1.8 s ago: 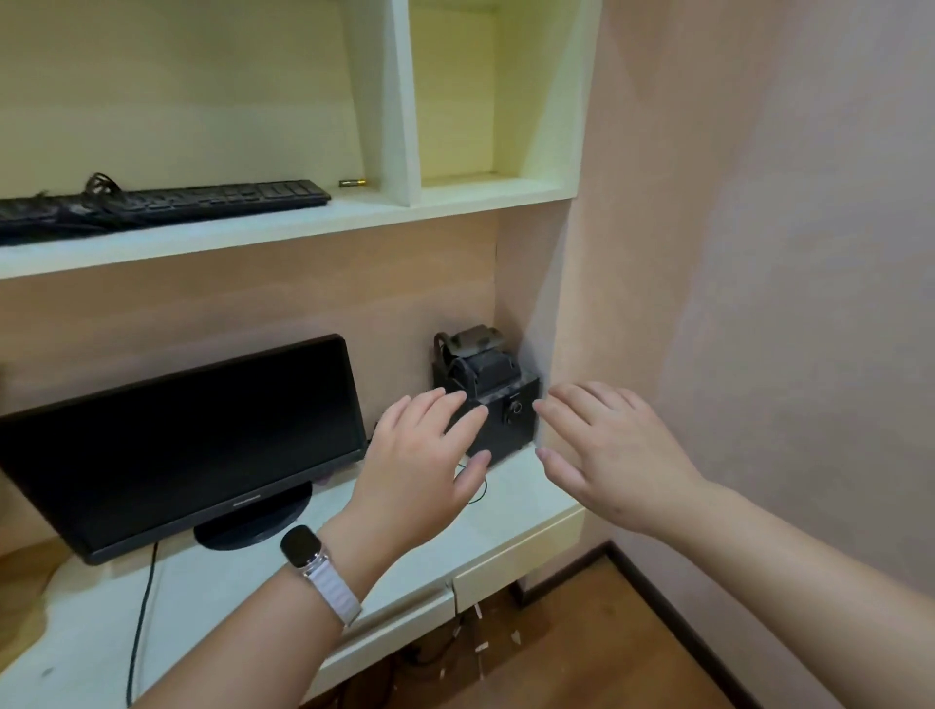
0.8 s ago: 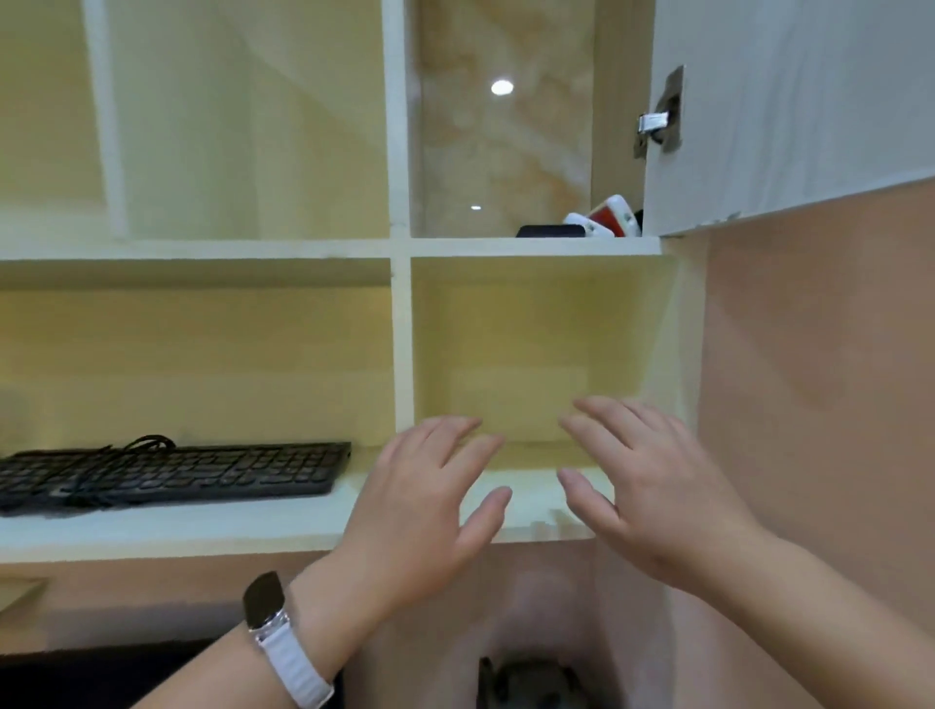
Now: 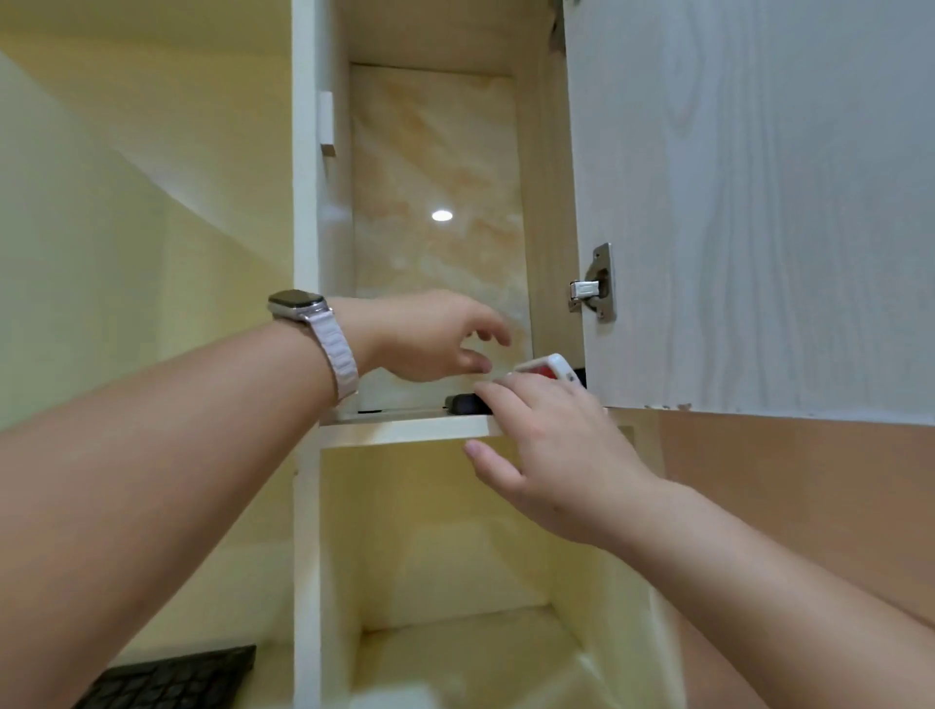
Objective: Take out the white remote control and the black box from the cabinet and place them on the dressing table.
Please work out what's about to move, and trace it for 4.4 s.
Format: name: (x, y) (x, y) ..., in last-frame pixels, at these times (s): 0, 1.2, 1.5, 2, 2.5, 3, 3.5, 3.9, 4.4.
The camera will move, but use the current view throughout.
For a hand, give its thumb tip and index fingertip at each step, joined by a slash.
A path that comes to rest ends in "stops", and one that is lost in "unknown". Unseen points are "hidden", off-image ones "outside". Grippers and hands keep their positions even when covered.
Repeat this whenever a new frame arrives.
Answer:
white remote with exposed batteries: (545, 368) (519, 338) (485, 344) (445, 396) (358, 503) outside hidden hidden hidden
flat black box: (469, 403) (543, 423) (574, 456) (608, 545) (565, 677) outside hidden hidden hidden
left hand: (493, 365)/(510, 342) (512, 340)/(493, 332) (484, 343)/(457, 336) (423, 434)/(423, 395) (362, 553)/(342, 517) outside unknown
right hand: (470, 441)/(476, 405) (616, 458)/(605, 424) (634, 521)/(635, 501) (593, 606)/(609, 619) outside/(535, 681) outside unknown

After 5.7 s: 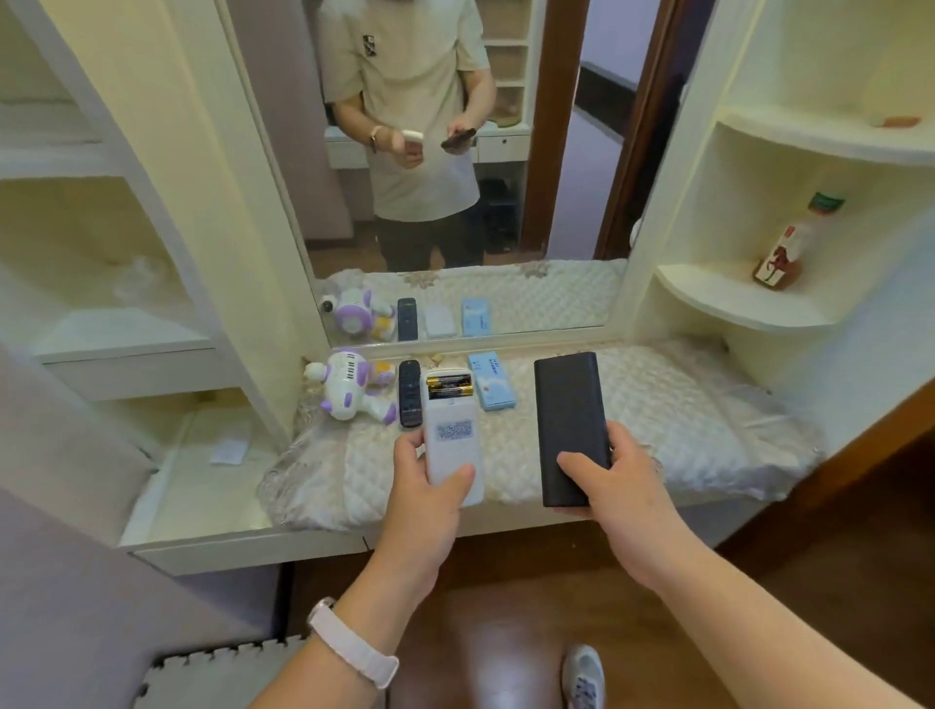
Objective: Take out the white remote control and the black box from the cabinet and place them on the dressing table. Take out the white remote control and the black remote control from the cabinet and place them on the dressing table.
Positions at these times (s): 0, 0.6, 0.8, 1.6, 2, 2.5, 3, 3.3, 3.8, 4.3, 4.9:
white remote with exposed batteries: (454, 436) (543, 357) (550, 347) (531, 357) (533, 356) (544, 353) (544, 353) (544, 353) hidden hidden hidden
flat black box: (571, 428) (624, 349) (623, 348) (566, 356) (557, 366) (570, 351) (570, 351) (570, 351) hidden hidden hidden
left hand: (470, 463)/(442, 430) (549, 384)/(536, 361) (554, 374)/(540, 353) (537, 372)/(528, 364) (536, 378)/(533, 363) (536, 349)/(524, 341) (550, 371)/(526, 368) (546, 425)/(520, 409) outside unknown
right hand: (559, 450)/(570, 423) (619, 364)/(620, 350) (619, 361)/(618, 349) (567, 368)/(567, 362) (564, 376)/(562, 372) (576, 357)/(569, 352) (570, 356)/(553, 354) (555, 390)/(533, 385) (515, 664)/(457, 644) unknown

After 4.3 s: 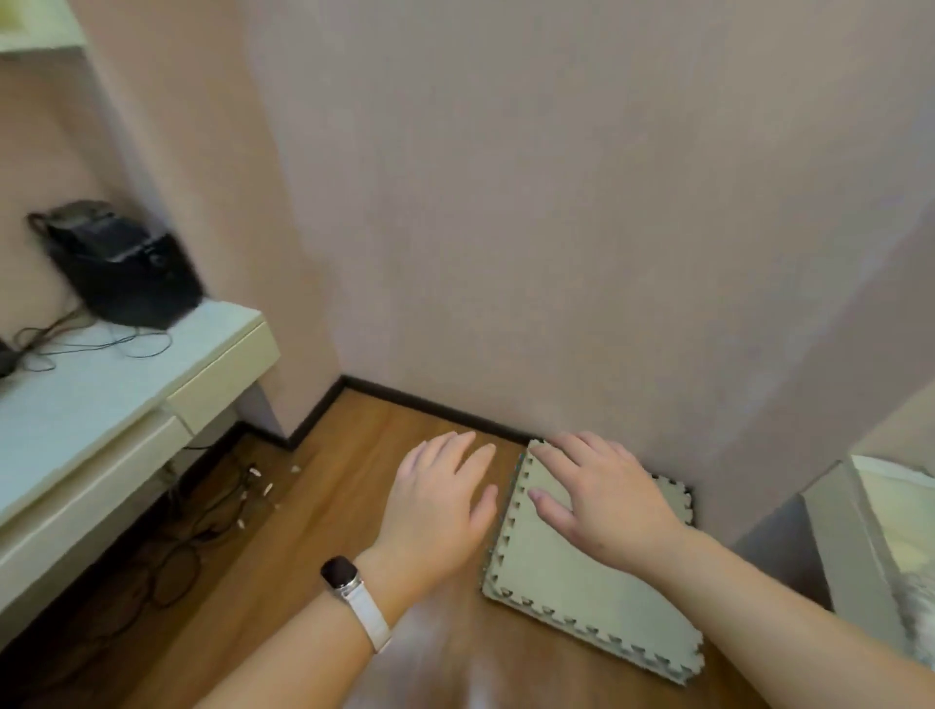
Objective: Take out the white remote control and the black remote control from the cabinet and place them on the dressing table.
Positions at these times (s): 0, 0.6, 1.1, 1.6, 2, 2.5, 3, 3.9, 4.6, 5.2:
left hand: (488, 491)/(487, 453) (329, 406)/(315, 379) (251, 324)/(233, 305) (88, 276)/(74, 261) (10, 201)/outside outside outside outside outside outside
right hand: (534, 490)/(538, 456) (366, 367)/(362, 351) (304, 273)/(298, 270) (145, 238)/(143, 230) (74, 178)/(78, 169) (22, 47)/(17, 34) outside outside outside outside

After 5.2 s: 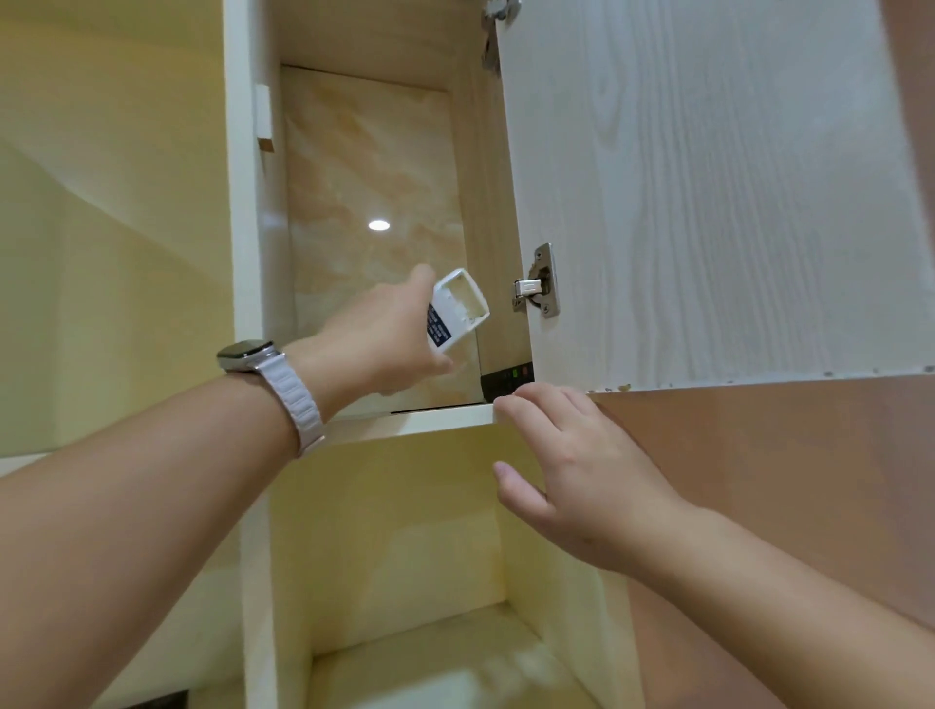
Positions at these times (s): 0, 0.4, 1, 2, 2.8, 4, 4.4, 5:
white remote with black label and empty battery slot: (443, 317) (386, 287) (352, 285) (403, 472) outside hidden hidden hidden
slim black remote with colored buttons: (507, 382) (507, 382) (479, 396) (567, 490) outside hidden hidden hidden
left hand: (454, 358)/(426, 311) (411, 319)/(379, 245) (368, 313)/(331, 235) (431, 498)/(373, 410) outside unknown
right hand: (500, 464)/(503, 419) (439, 374)/(450, 354) (481, 381)/(498, 390) (577, 505)/(567, 491) outside unknown

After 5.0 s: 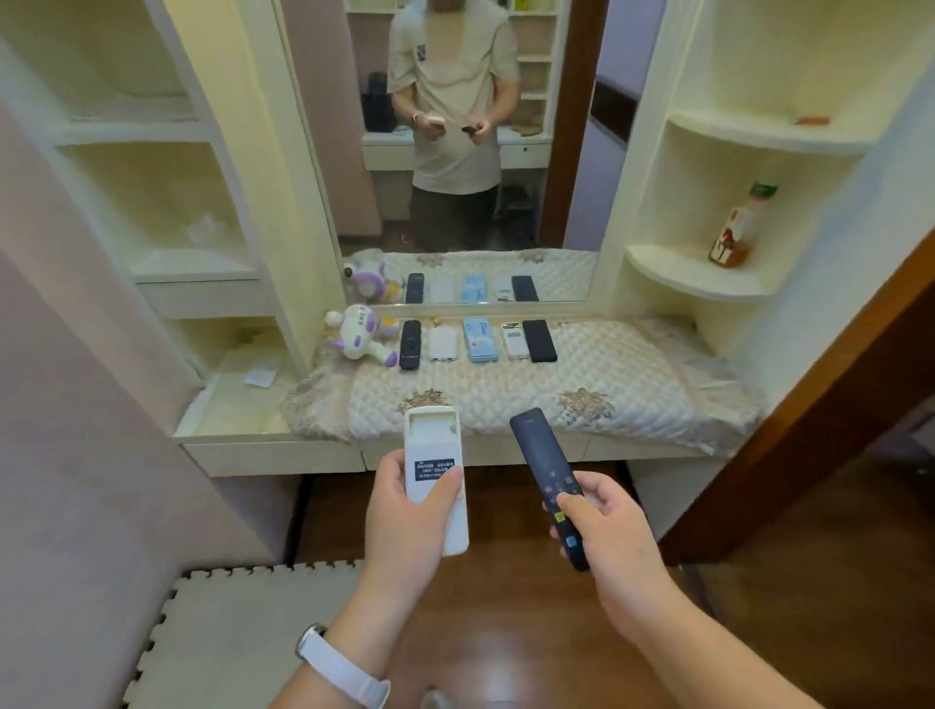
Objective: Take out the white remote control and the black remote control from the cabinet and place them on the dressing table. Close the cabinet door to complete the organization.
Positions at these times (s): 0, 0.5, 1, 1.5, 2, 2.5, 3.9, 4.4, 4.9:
white remote with black label and empty battery slot: (435, 478) (425, 357) (531, 297) (587, 270) (573, 304) (572, 313) (604, 292) hidden hidden
slim black remote with colored buttons: (554, 485) (533, 376) (602, 314) (636, 287) (608, 308) (588, 316) (624, 292) hidden hidden
left hand: (455, 469)/(434, 458) (447, 363)/(432, 353) (533, 313)/(520, 307) (578, 291)/(566, 288) (568, 324)/(563, 319) (574, 330)/(572, 326) (514, 363)/(487, 358) (391, 708)/outside unknown
right hand: (560, 493)/(554, 477) (546, 390)/(545, 380) (604, 334)/(602, 329) (630, 311)/(628, 307) (612, 324)/(611, 326) (594, 334)/(591, 332) (534, 347)/(515, 344) (414, 606)/(371, 584) outside

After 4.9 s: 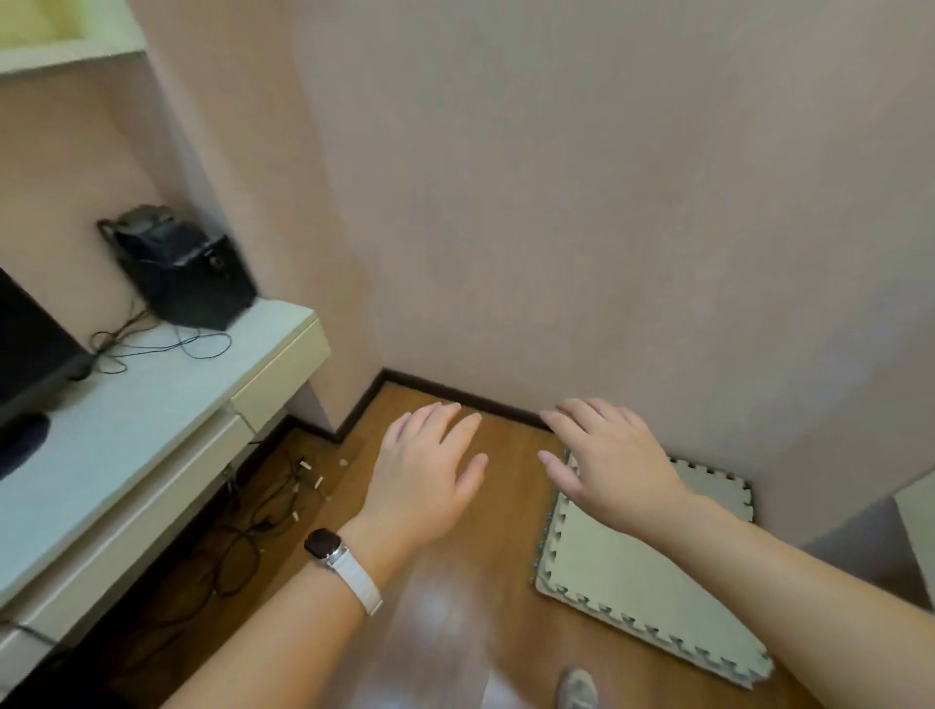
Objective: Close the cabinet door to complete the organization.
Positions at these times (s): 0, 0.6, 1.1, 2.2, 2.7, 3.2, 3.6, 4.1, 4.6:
left hand: (478, 453)/(472, 417) (385, 300)/(367, 279) (310, 238)/(286, 221) (77, 70)/(51, 42) outside outside outside outside outside
right hand: (545, 454)/(554, 423) (436, 289)/(433, 274) (366, 215)/(359, 209) (147, 56)/(149, 43) outside outside outside outside outside

